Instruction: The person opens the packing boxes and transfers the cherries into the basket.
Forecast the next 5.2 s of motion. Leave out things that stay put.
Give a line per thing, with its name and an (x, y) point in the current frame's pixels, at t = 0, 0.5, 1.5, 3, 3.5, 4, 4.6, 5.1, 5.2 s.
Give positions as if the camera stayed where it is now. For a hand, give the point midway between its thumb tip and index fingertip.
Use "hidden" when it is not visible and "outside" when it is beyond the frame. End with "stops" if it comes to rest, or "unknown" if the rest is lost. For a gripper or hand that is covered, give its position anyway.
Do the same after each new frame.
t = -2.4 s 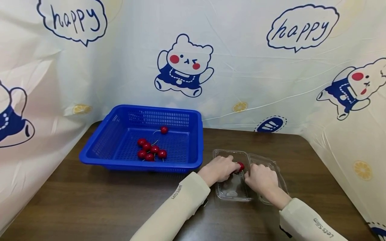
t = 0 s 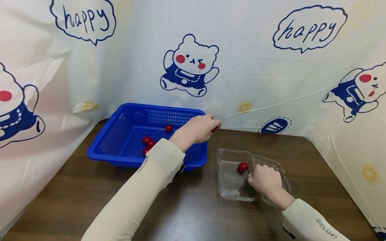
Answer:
red cherry: (214, 129) (197, 124) (170, 121) (166, 138) (165, 139) (176, 149) stops
left hand: (210, 133) (193, 127) (166, 125) (162, 141) (161, 142) (161, 143) (160, 143) (161, 141) (162, 140)

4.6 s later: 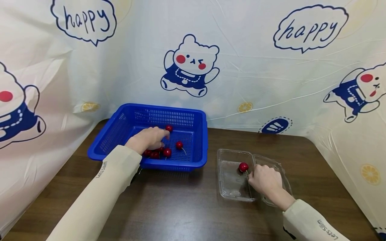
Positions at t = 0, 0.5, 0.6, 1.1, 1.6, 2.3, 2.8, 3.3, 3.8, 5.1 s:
left hand: (160, 143) (162, 141) (163, 140) (177, 133) (187, 125) (217, 136) (234, 153) (239, 164) (239, 170) (233, 179)

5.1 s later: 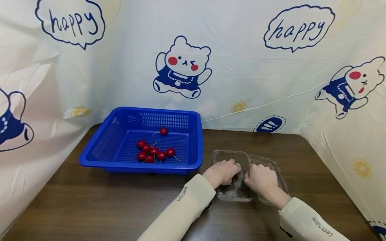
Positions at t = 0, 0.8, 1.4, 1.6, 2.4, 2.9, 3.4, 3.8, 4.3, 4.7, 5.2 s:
red cherry: hidden hidden hidden hidden hidden hidden (229, 152) (221, 141) (205, 132) (189, 130) (171, 131)
left hand: (229, 180) (228, 178) (228, 179) (228, 179) (228, 174) (227, 167) (224, 155) (214, 145) (201, 136) (185, 133) (166, 133)

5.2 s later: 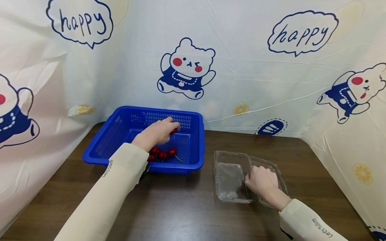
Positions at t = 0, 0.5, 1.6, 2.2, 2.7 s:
red cherry: (174, 131) (167, 136) (165, 147) stops
left hand: (169, 133) (162, 137) (158, 147) stops

